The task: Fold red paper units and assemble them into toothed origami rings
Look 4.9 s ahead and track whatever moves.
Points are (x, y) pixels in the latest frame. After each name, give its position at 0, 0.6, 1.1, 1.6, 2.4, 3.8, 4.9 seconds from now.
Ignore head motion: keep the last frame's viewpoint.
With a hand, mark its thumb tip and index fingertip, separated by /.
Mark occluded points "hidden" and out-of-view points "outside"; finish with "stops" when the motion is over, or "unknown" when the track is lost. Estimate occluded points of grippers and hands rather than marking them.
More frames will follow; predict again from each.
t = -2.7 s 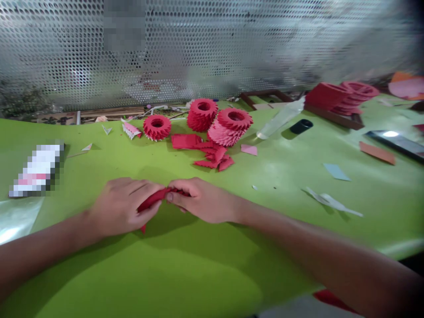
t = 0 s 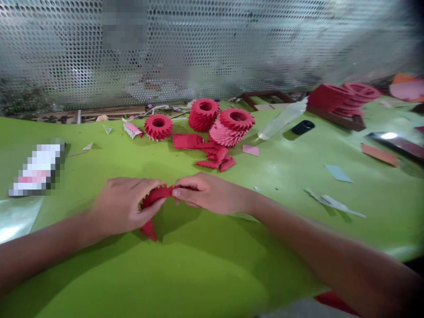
red toothed origami paper ring: (152, 198) (151, 197) (149, 188) (148, 163) (152, 178) (151, 192) (153, 191)
left hand: (163, 198)/(163, 189) (161, 196)/(161, 189) (158, 187)/(156, 179) (151, 172)/(155, 171) (126, 148)/(151, 160) (119, 152)/(130, 183) (143, 164)/(134, 197)
right hand: (168, 195)/(179, 205) (167, 187)/(176, 201) (170, 182)/(172, 184) (169, 183)/(168, 178) (172, 180)/(174, 180) (166, 187)/(171, 194) (160, 193)/(164, 200)

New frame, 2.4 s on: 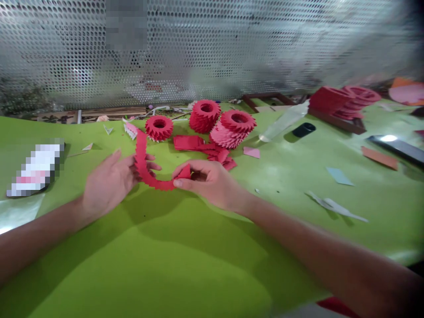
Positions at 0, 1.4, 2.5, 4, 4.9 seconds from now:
red toothed origami paper ring: (152, 179) (152, 194) (154, 193) (159, 197) (159, 199)
left hand: (126, 149)/(152, 162) (119, 153)/(131, 185) (144, 165)/(134, 199) (153, 186)/(159, 173) (154, 188)/(160, 173)
right hand: (173, 182)/(175, 182) (167, 189)/(172, 196) (161, 195)/(165, 202) (165, 188)/(171, 201) (165, 187)/(165, 188)

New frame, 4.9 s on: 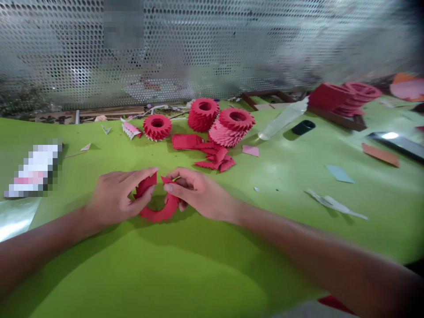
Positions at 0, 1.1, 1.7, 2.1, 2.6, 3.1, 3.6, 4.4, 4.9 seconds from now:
red toothed origami paper ring: (156, 199) (158, 207) (158, 208) (158, 208) (161, 203) (162, 202) (163, 201) (163, 200) (163, 187)
left hand: (151, 187)/(157, 173) (155, 213)/(157, 222) (156, 214)/(158, 224) (156, 213)/(159, 224) (156, 207)/(161, 217) (158, 206)/(161, 216) (159, 204)/(162, 216) (160, 205)/(159, 216) (160, 193)/(158, 172)
right hand: (162, 186)/(163, 188) (168, 215)/(165, 212) (169, 217)/(163, 213) (169, 214)/(164, 214) (168, 209)/(166, 206) (168, 209)/(166, 207) (169, 206)/(168, 207) (169, 205)/(166, 206) (169, 183)/(166, 181)

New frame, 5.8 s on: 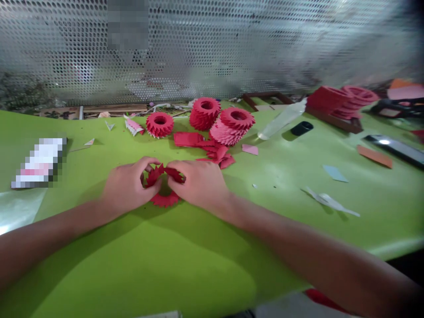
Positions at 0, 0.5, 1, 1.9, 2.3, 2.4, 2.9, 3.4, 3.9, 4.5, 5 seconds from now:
red toothed origami paper ring: (164, 185) (162, 189) (161, 188) (160, 191) (161, 170) (161, 174) (164, 182) (164, 182) (163, 181) (164, 179) (168, 179)
left hand: (164, 180)/(159, 166) (159, 183)/(160, 176) (158, 180)/(163, 164) (159, 206)/(171, 168) (160, 188)/(161, 171) (159, 189)/(163, 180) (161, 198)/(164, 190) (162, 199)/(163, 189) (163, 199)/(162, 188) (161, 197)/(163, 188) (160, 194)/(166, 188)
right hand: (172, 175)/(171, 176) (168, 180)/(167, 171) (165, 179)/(169, 180) (169, 172)/(172, 180) (172, 170)/(174, 174) (171, 175)/(175, 178) (174, 196)/(166, 186) (173, 198)/(168, 189) (171, 193)/(166, 187) (173, 199)/(166, 182) (178, 198)/(167, 175)

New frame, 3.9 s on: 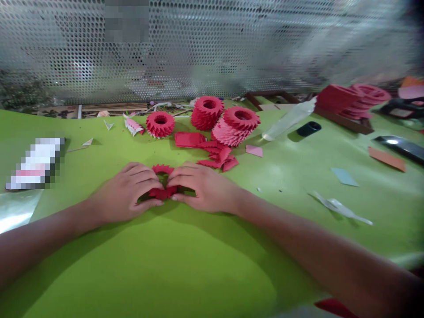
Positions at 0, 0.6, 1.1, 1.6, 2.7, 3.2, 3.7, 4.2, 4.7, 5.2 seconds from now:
red toothed origami paper ring: (163, 183) (164, 181) (167, 181) (166, 182) (163, 194) (162, 192) (163, 197) stops
left hand: (162, 202)/(161, 191) (160, 200)/(162, 190) (160, 196)/(166, 190) (163, 202)/(167, 188) (162, 178)/(159, 179) (162, 187)/(159, 174) (160, 189)/(158, 182) (159, 189)/(158, 183) (159, 191)/(158, 183) (159, 188)/(153, 181)
right hand: (171, 196)/(166, 189) (173, 202)/(166, 184) (178, 201)/(167, 177) (181, 170)/(177, 163) (167, 177)/(172, 191) (166, 176)/(167, 185) (171, 188)/(167, 184) stops

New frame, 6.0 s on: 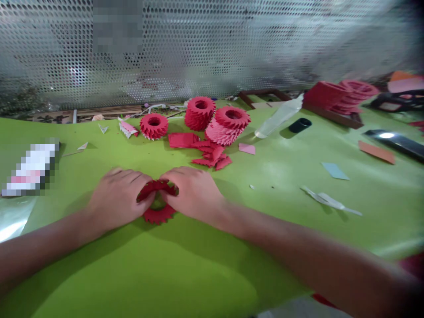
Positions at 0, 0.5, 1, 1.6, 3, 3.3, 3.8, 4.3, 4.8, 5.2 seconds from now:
red toothed origami paper ring: (158, 200) (156, 190) (155, 193) (157, 198) (156, 194) (158, 178) (153, 178) (155, 186) (154, 191) (154, 190)
left hand: (152, 188)/(150, 188) (154, 183)/(141, 175) (152, 185)/(151, 177) (153, 188)/(150, 187) (152, 187)/(152, 179) (151, 174)/(153, 172) (161, 199)/(153, 151) (163, 211)/(161, 159) (161, 220)/(161, 163) (162, 222)/(158, 163)
right hand: (165, 188)/(163, 188) (163, 179)/(172, 189) (162, 184)/(164, 180) (163, 188)/(167, 185) (159, 186)/(162, 185) (162, 170)/(168, 178) (159, 176)/(159, 175) (160, 168)/(155, 178) (157, 172)/(160, 186) (155, 175)/(164, 192)

